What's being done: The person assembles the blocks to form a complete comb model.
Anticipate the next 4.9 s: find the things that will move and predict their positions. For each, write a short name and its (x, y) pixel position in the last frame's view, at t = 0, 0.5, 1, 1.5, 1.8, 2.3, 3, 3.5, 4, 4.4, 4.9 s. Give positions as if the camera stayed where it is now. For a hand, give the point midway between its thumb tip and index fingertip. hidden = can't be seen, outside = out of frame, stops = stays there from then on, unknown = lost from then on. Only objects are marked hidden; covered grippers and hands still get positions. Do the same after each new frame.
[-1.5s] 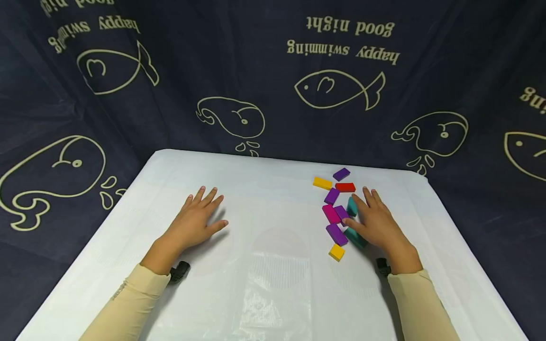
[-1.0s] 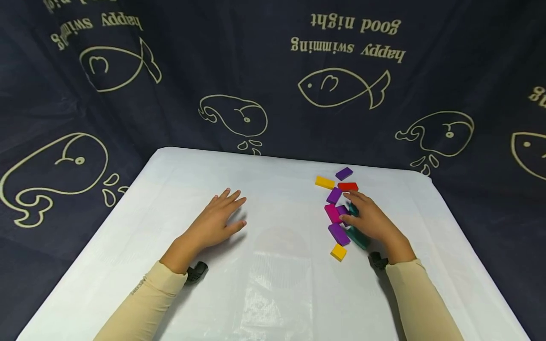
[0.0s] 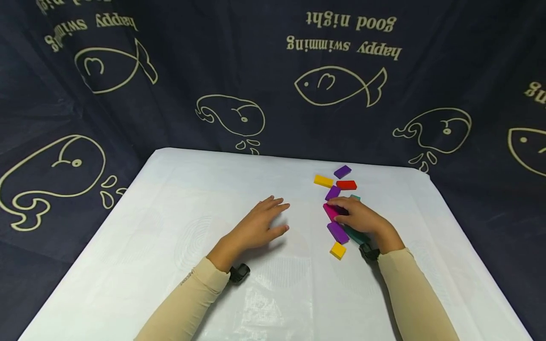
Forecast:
purple rectangular block: (338, 233) (338, 233) (338, 233) (339, 233) (335, 232) (328, 234) (325, 232) (323, 230) (293, 203) (273, 189) (269, 183)
left hand: (290, 217) (310, 221) (334, 234) (330, 238) (330, 238) (328, 240) (327, 237) (325, 233) (294, 205) (273, 189) (268, 183)

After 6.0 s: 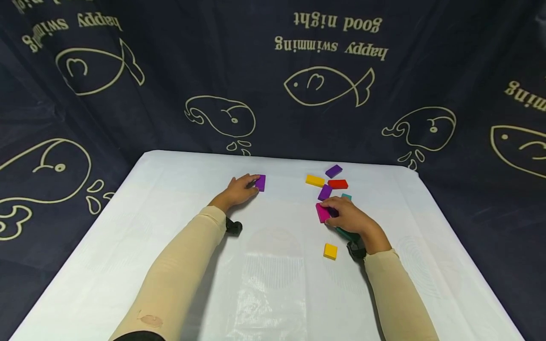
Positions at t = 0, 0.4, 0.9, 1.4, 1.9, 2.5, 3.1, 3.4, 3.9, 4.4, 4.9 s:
magenta rectangular block: (323, 213) (323, 213) (321, 213) (305, 207) (281, 204) (266, 201) (264, 202) (261, 202) (258, 199) stops
right hand: (324, 214) (324, 215) (322, 213) (306, 207) (281, 204) (266, 201) (267, 203) (264, 202) stops

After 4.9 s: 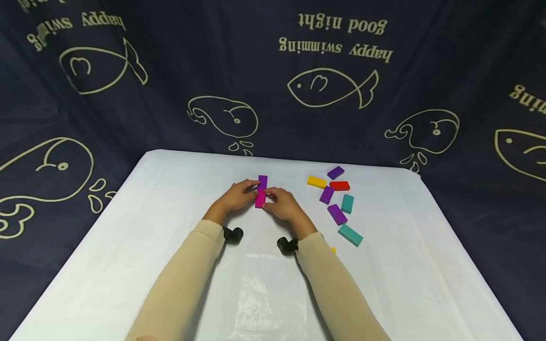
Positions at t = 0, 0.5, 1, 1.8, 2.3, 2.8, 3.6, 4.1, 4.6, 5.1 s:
right hand: (264, 199) (264, 199) (267, 199) (325, 206) (352, 225) (351, 234) (348, 239) stops

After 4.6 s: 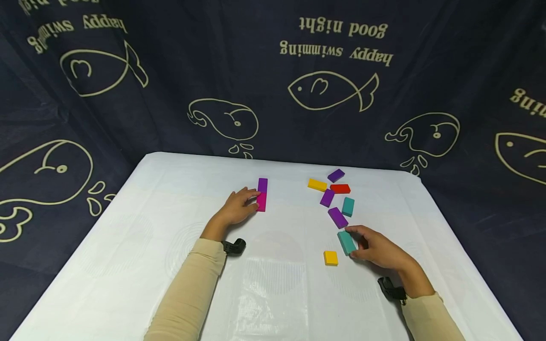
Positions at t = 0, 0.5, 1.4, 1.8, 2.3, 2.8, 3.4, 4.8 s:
teal rectangular block: (347, 242) (347, 243) (328, 220) (306, 212) (284, 211) (268, 214) (261, 217) (259, 219)
right hand: (349, 244) (349, 244) (330, 222) (309, 213) (285, 211) (270, 214) (263, 217) (259, 219)

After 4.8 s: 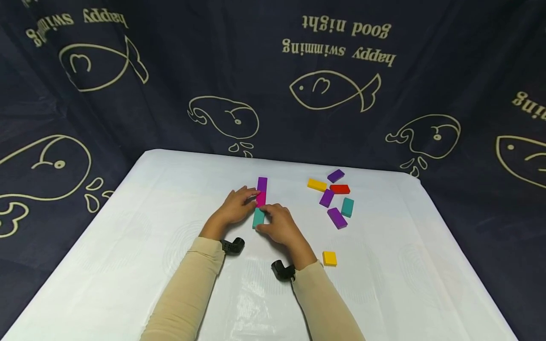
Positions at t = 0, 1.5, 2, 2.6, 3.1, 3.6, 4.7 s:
purple rectangular block: (337, 218) (337, 218) (337, 218) (335, 216) (332, 217) (329, 218) (322, 215)
left hand: (257, 198) (257, 215) stops
right hand: (258, 218) (286, 207) (328, 206) (334, 215) (334, 217) (330, 218) (324, 216)

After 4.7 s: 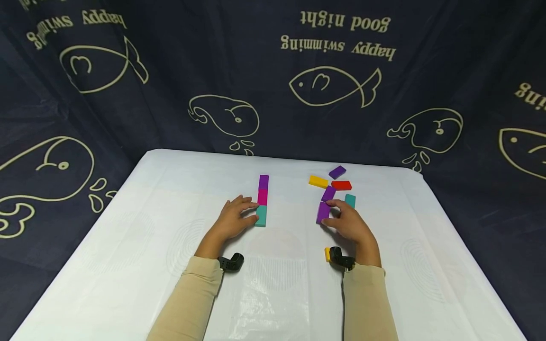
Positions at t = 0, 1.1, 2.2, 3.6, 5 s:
purple rectangular block: (323, 212) (272, 223) (261, 237) stops
right hand: (326, 213) (273, 223) (262, 238) (260, 238) (347, 198)

